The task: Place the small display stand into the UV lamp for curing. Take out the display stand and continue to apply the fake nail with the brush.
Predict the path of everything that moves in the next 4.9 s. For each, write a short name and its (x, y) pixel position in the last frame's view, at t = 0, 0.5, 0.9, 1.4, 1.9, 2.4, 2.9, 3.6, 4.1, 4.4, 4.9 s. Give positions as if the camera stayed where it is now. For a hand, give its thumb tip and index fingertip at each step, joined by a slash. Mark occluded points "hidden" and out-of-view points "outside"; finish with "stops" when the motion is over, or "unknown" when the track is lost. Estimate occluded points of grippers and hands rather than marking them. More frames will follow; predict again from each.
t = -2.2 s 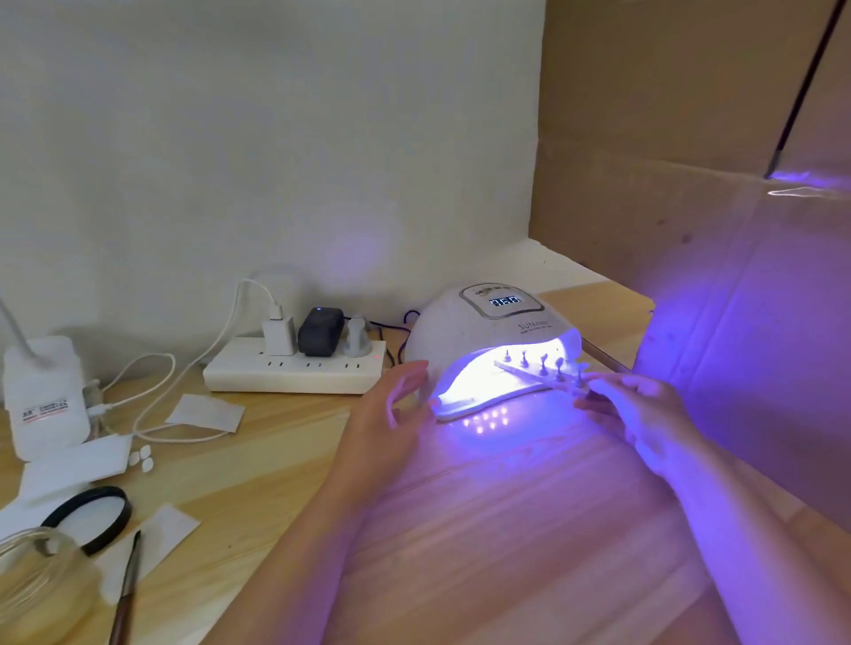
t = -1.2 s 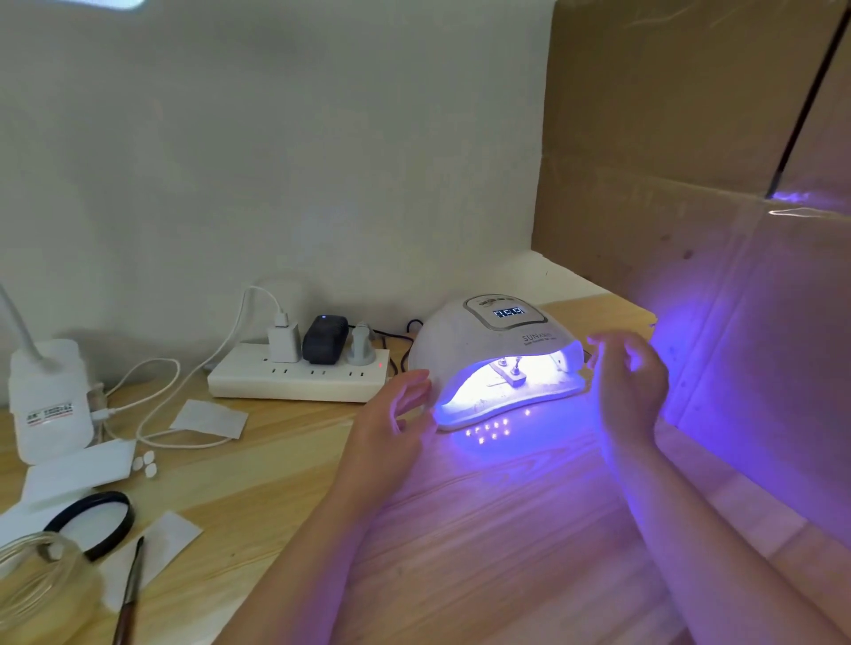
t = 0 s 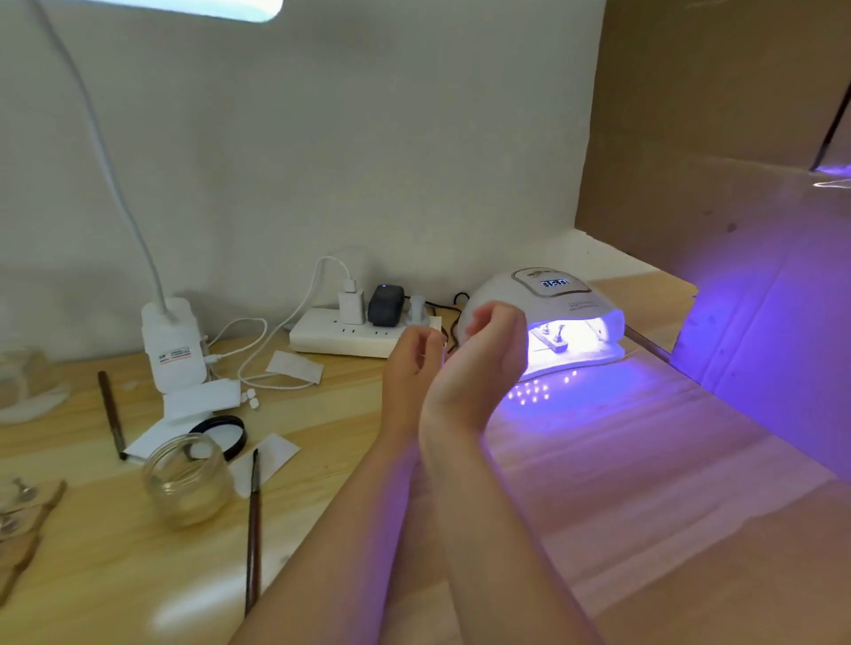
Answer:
small wooden nail display stand: hidden outside outside outside outside (102, 622) (98, 626) (140, 614) (123, 616) stops
nail brush with glossy copper handle: (254, 532) (254, 532) (254, 532) (254, 532) (254, 532) (254, 532) (287, 457) (273, 339) (238, 379) (231, 394) (280, 363)
fake nail on metal holder peg: hidden hidden hidden outside outside (22, 621) (17, 624) (73, 601) (83, 592) stops
fake nail on metal holder peg: hidden hidden hidden outside outside (61, 609) (57, 614) (103, 592) stops
right hand: (486, 318)/(473, 316) (403, 362)/(382, 379) outside outside (21, 612)/(88, 592) (245, 514)/(270, 538) (238, 443)/(247, 476) (230, 295)/(198, 346) (133, 387)/(190, 423) (131, 400)/(181, 435) (216, 344)/(241, 388)

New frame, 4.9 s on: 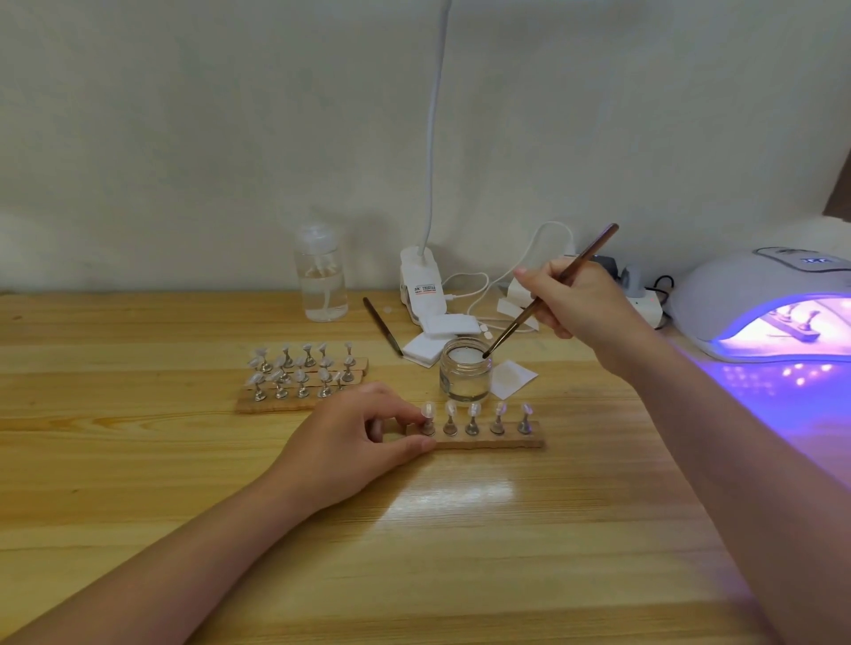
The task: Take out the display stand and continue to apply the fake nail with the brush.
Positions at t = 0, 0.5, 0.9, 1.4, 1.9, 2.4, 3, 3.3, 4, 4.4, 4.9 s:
nail brush with glossy copper handle: (551, 290) (558, 287) (576, 276) (568, 432) (550, 441) (543, 439) (559, 440) (544, 435) (560, 434) (553, 433) (544, 431)
left hand: (438, 444)/(440, 423) (433, 438)/(437, 418) (436, 425)/(437, 410) (430, 423)/(443, 416) (424, 421)/(440, 406) stops
right hand: (514, 263)/(538, 297) (521, 262)/(543, 291) (553, 240)/(552, 271) (507, 374)/(484, 409) (506, 371)/(463, 415) (508, 373)/(462, 412) (521, 373)/(476, 425) (488, 379)/(464, 410) (518, 368)/(474, 413) (498, 372)/(467, 420) (499, 371)/(462, 414)

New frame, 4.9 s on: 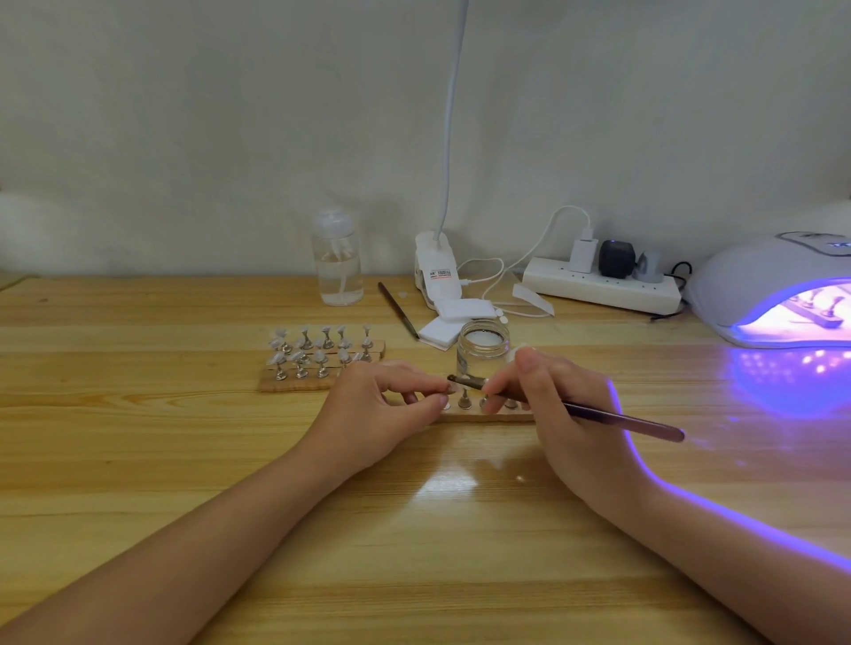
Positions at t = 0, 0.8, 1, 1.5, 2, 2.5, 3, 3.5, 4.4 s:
right hand: (522, 348)/(482, 391) (507, 352)/(492, 390) (506, 363)/(481, 397) (506, 360)/(478, 397) (510, 358)/(482, 395) (513, 352)/(490, 395) (517, 365)/(489, 411) (509, 371)/(482, 419) (502, 359)/(485, 392)

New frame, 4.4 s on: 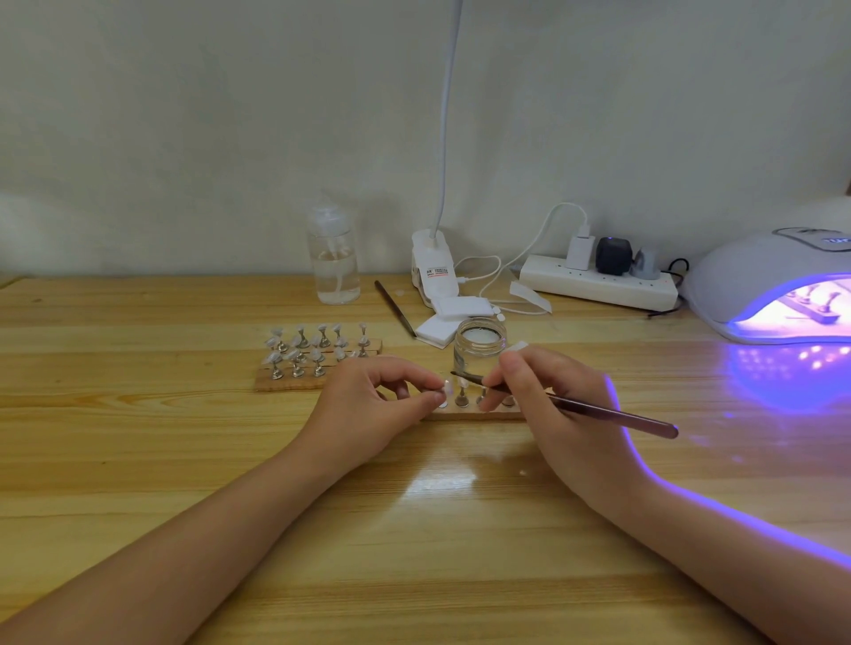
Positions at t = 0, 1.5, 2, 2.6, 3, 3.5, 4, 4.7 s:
left hand: (445, 395)/(450, 384) (444, 395)/(451, 384) (447, 394)/(452, 384) (446, 388)/(454, 377) (442, 387)/(457, 370) (442, 387)/(459, 364) (441, 389)/(458, 363) (444, 391)/(463, 375)
right hand: (499, 356)/(482, 390) (492, 365)/(476, 407) (507, 348)/(479, 391) (513, 349)/(480, 395) (505, 358)/(474, 389) (526, 355)/(486, 400) (514, 352)/(484, 400) (527, 349)/(487, 392)

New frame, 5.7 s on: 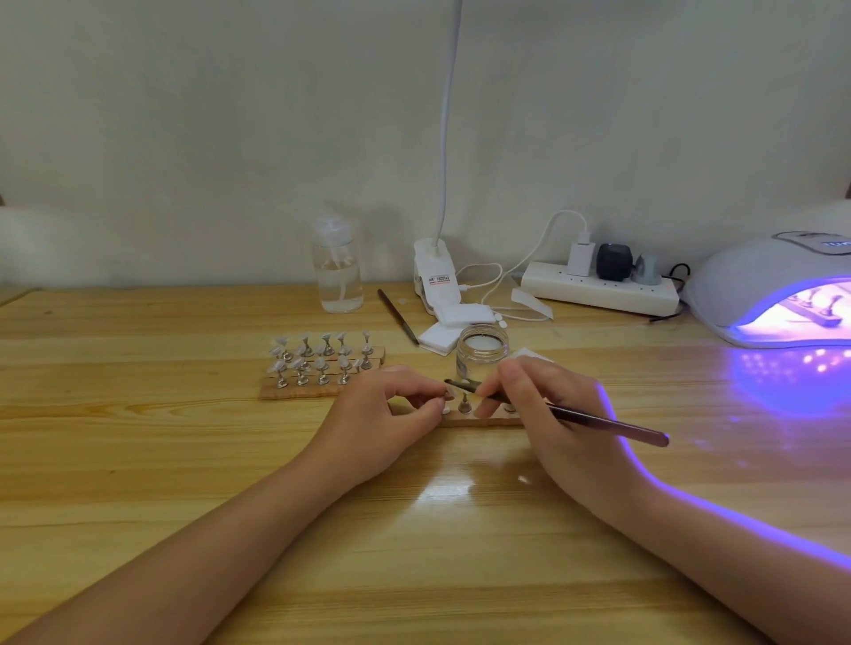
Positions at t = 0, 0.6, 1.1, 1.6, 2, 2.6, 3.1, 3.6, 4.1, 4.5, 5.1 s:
nail brush with glossy copper handle: (557, 411) (578, 411) (582, 415) (580, 412) (576, 410) (582, 411) (579, 414) (579, 411) (562, 416) (562, 413) (570, 403)
left hand: (441, 401)/(463, 394) (443, 405)/(461, 395) (442, 405)/(462, 398) (441, 405)/(463, 401) (442, 397)/(460, 392) (448, 399)/(466, 387) (449, 400)/(463, 382) (447, 398)/(461, 385) (451, 401)/(458, 391) (448, 401)/(456, 392) (449, 393)/(449, 383)
right hand: (499, 362)/(474, 397) (525, 359)/(489, 410) (525, 359)/(492, 413) (533, 355)/(492, 406) (522, 355)/(489, 408) (534, 354)/(491, 400) (531, 355)/(491, 403) (531, 358)/(490, 410) (516, 363)/(485, 404) (517, 358)/(485, 398) (496, 364)/(491, 372)

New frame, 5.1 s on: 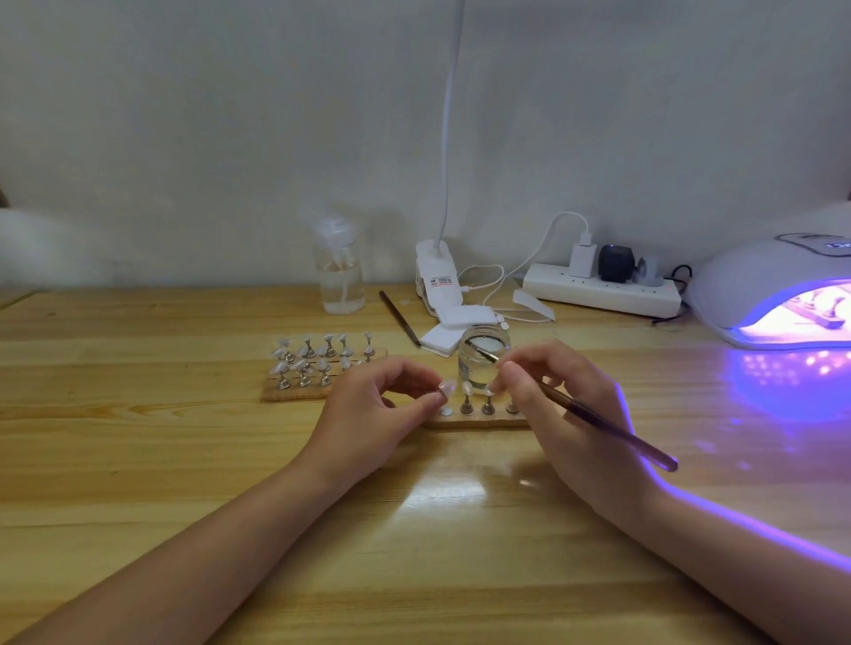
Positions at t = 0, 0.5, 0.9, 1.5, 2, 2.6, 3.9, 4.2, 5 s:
nail brush with glossy copper handle: (572, 404) (559, 398) (534, 405) (513, 416) (514, 423) (527, 425) (534, 284) (561, 285) (596, 281)
fake nail on metal holder peg: (467, 399) (467, 399) (467, 399) (466, 398) (468, 400) (466, 392) (446, 372) stops
left hand: (451, 395)/(451, 384) (445, 395)/(449, 385) (456, 402)/(442, 366) (454, 408)/(437, 370) (453, 405)/(442, 373) (474, 408)/(483, 386) (455, 383)/(462, 376) (453, 383)/(458, 370) (446, 382)/(453, 370)
right hand: (498, 365)/(493, 373) (505, 355)/(496, 352) (478, 375)/(469, 370) (467, 402)/(460, 376) (463, 403)/(466, 383) (459, 401)/(464, 373) (481, 283)/(507, 306) (512, 277)/(538, 300) (543, 271)/(568, 292)

